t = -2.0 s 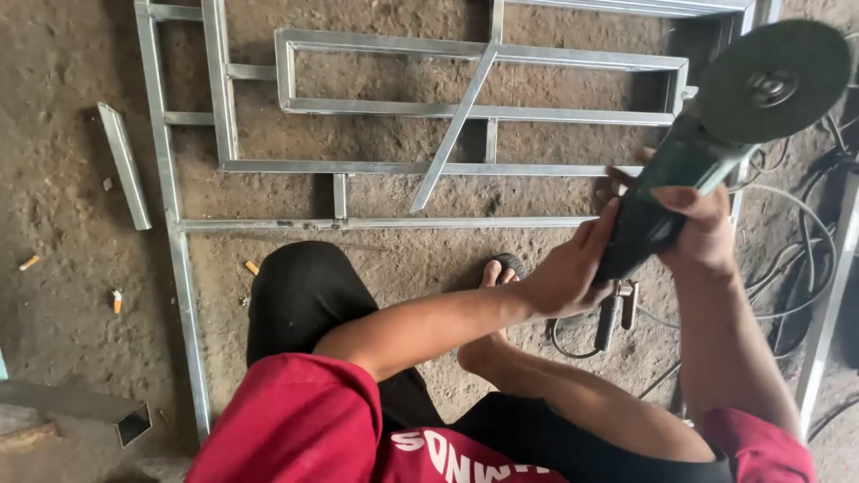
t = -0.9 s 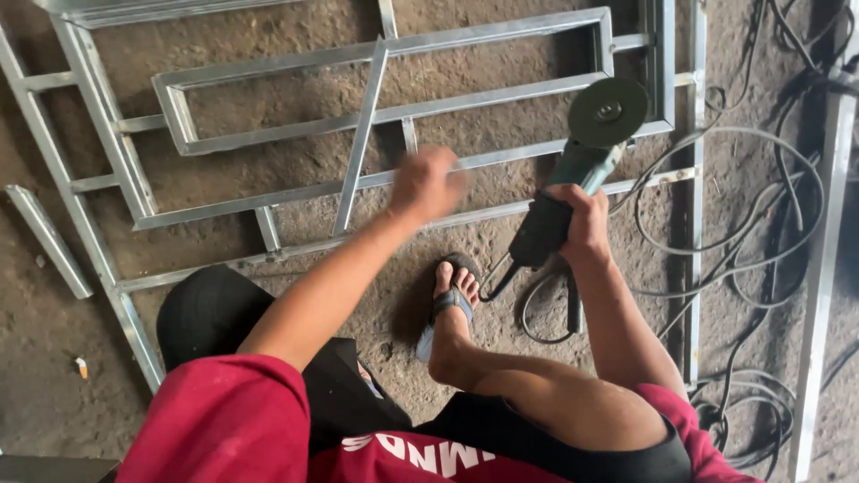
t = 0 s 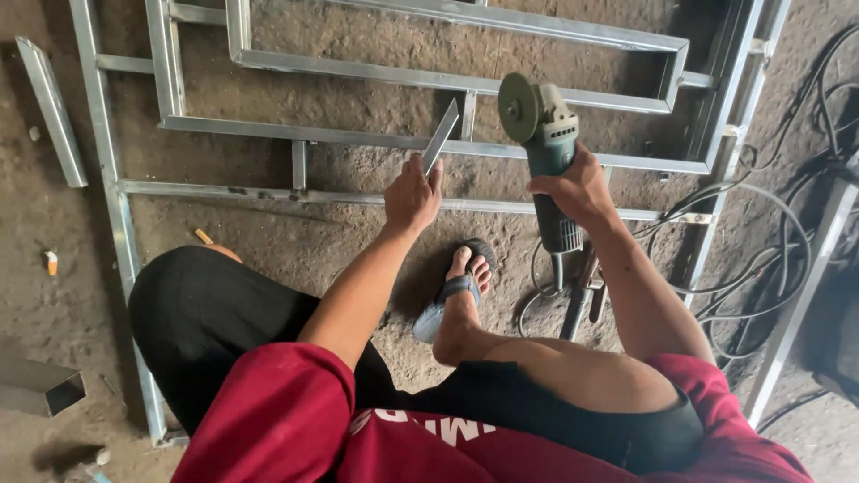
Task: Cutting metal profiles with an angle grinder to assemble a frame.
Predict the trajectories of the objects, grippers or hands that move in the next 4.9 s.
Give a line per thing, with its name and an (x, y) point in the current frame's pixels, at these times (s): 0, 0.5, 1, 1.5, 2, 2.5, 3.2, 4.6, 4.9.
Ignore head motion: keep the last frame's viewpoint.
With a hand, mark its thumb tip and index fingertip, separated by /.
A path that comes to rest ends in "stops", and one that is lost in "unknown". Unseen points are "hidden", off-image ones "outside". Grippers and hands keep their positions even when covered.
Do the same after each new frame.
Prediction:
green angle grinder: (549, 158) (530, 158) (521, 155) (522, 154) (523, 152) (524, 149) (524, 142) (523, 143) (523, 133)
mitred square metal tube: (421, 174) (429, 166) (432, 164) stops
left hand: (441, 163)/(423, 163) (449, 153)/(442, 168) stops
right hand: (521, 186)/(544, 163) (506, 186)/(533, 161) (499, 184)/(527, 159) (501, 185)/(525, 160) (507, 180)/(527, 154) (507, 175)/(525, 152) (506, 169)/(525, 141) (509, 171)/(530, 145) (507, 161)/(527, 136)

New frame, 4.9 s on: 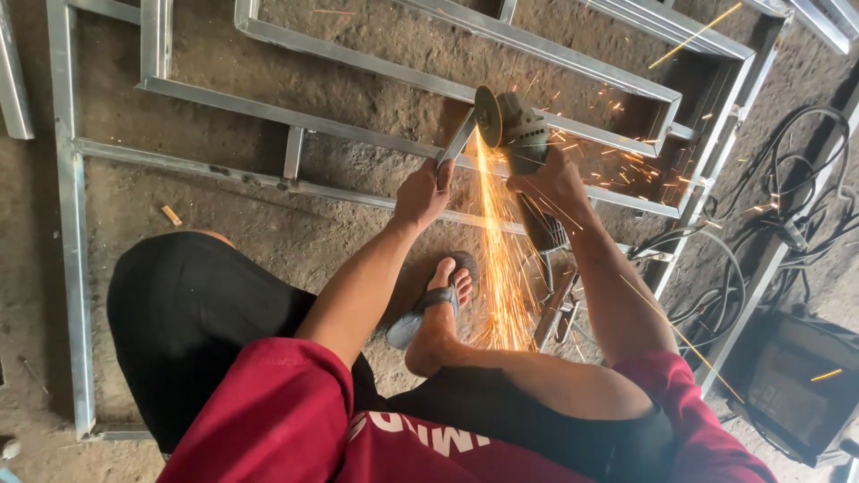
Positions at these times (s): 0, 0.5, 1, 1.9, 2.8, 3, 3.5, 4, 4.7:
mitred square metal tube: (438, 172) (437, 172) (436, 170) (383, 179) stops
left hand: (455, 163)/(443, 177) (457, 165)/(443, 178) (449, 159)/(442, 173) (422, 162)/(403, 168) stops

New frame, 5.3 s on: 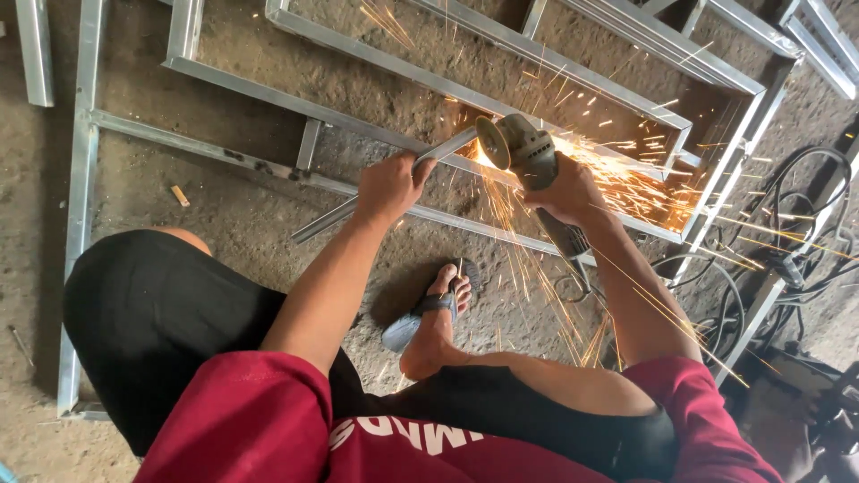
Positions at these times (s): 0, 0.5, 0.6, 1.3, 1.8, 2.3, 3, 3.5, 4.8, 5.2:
green angle grinder: (537, 174) (538, 170) (539, 169) (536, 168) (547, 177) (529, 165) (515, 160) (516, 160) (515, 154) (514, 153)
mitred square metal tube: (393, 180) (393, 180) (392, 180) (393, 181) (344, 153) (341, 149) (341, 143) (338, 142) stops
left hand: (431, 165)/(414, 171) (432, 165)/(415, 171) (432, 164)/(414, 171) (431, 165)/(415, 171) (389, 149)/(385, 131) (387, 149)/(381, 133) (388, 145)/(382, 132) stops
right hand: (527, 204)/(543, 175) (521, 198)/(541, 168) (526, 200)/(543, 169) (525, 199)/(541, 167) (524, 205)/(550, 171) (514, 196)/(536, 150) (501, 192)/(523, 148) (502, 193)/(522, 155) (508, 189)/(523, 153) (500, 187)/(521, 148)

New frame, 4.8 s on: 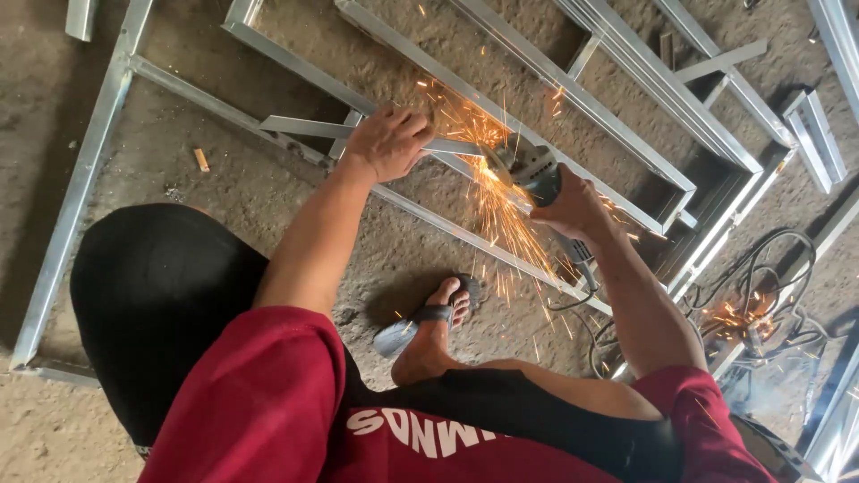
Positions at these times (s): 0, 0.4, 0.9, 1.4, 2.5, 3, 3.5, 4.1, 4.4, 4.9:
green angle grinder: (542, 185) (542, 183) (544, 184) (575, 184) (531, 171) (532, 171) (565, 180) (620, 186) (642, 174) (666, 154)
mitred square metal tube: (373, 136) (372, 134) (375, 134) (404, 144) (433, 210) (432, 208) (433, 195) (490, 158) (499, 176) (565, 202)
left hand: (426, 153)/(422, 138) (428, 150)/(419, 137) (428, 153)/(421, 136) (433, 144)/(423, 126) (448, 170)/(454, 183) (450, 168)/(455, 182) (440, 153)/(454, 178) (486, 136)/(511, 159) (548, 176)/(520, 175) (583, 224)/(564, 212)
right hand: (531, 216)/(549, 185) (524, 213)/(548, 180) (522, 209)/(547, 172) (545, 205)/(572, 183) (512, 200)/(538, 162) (516, 200)/(534, 164) (529, 202)/(558, 182) (584, 203)/(609, 186) (602, 188)/(619, 174) (644, 149)/(636, 144)

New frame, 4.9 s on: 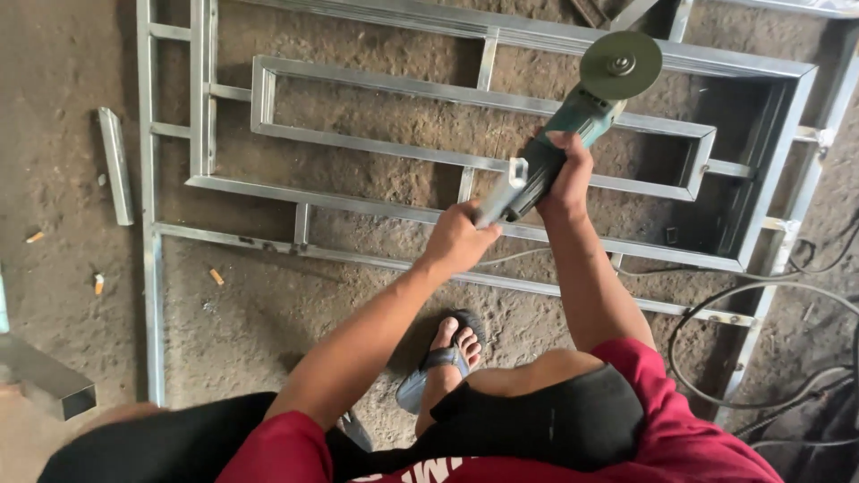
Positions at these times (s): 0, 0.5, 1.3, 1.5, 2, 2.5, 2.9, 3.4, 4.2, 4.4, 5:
green angle grinder: (577, 123) (564, 126) (541, 128) (538, 130) (552, 130) (546, 131) (547, 133) (552, 132) stops
mitred square metal tube: (486, 215) (234, 78) (193, 77) (218, 76) (221, 71) (210, 84) (221, 82) (211, 86) (208, 86) (211, 84) (220, 79)
left hand: (508, 232)/(497, 224) (214, 10)/(219, 31) (204, 52)/(192, 48) (221, 56)/(213, 49) (218, 46)/(214, 42) (217, 117)/(213, 120) (227, 98)/(228, 102) (220, 119)/(216, 118) (218, 118)/(213, 118) (225, 115)/(219, 116) (227, 112)/(228, 111)
right hand: (541, 131)/(546, 125) (559, 140)/(542, 131) (535, 122)/(544, 130) (531, 121)/(538, 140) (529, 124)/(558, 139) (515, 133)/(542, 143) (515, 131)/(546, 138) (520, 134)/(558, 140) (523, 133)/(566, 145) (525, 131)/(568, 144) (522, 132)/(559, 132)

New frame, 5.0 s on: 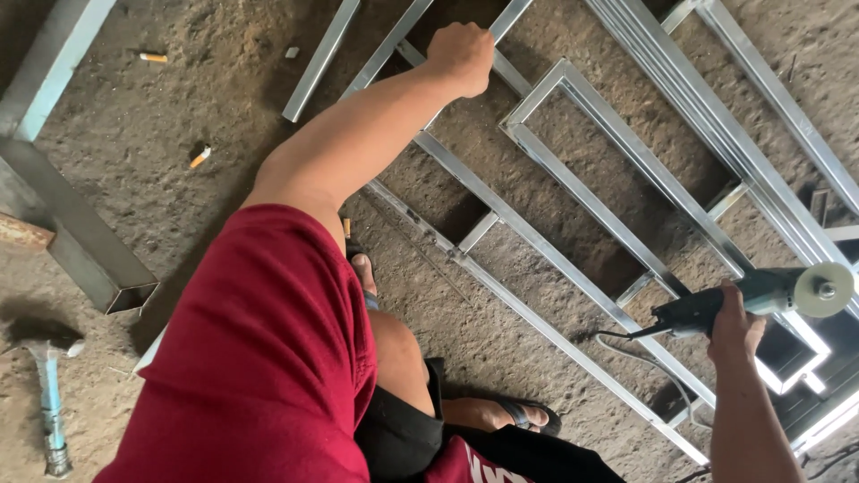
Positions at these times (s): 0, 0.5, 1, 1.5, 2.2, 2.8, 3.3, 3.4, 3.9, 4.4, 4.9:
mitred square metal tube: (491, 38) (491, 42) (489, 36) (493, 34) (468, 19) (528, 16) (533, 29) (536, 36) (572, 92) (531, 151) (560, 165)
left hand: (467, 71)/(470, 71) (470, 75)/(469, 72) (482, 47)/(477, 52) (486, 46)/(478, 44) (475, 24)/(467, 32) (521, 43)/(518, 30) (529, 51)/(524, 19) (529, 62)/(526, 28) (564, 78)/(539, 103) (549, 164)/(542, 145) (643, 244)/(628, 207)
right hand: (728, 281)/(746, 295) (728, 281)/(743, 311) (726, 280)/(743, 305) (729, 283)/(740, 297) (730, 283)/(743, 300) (730, 287)/(744, 303) (731, 283)/(747, 305) (732, 284)/(748, 303) (737, 290)/(732, 306) (744, 295)/(726, 289) (742, 291)/(729, 278)

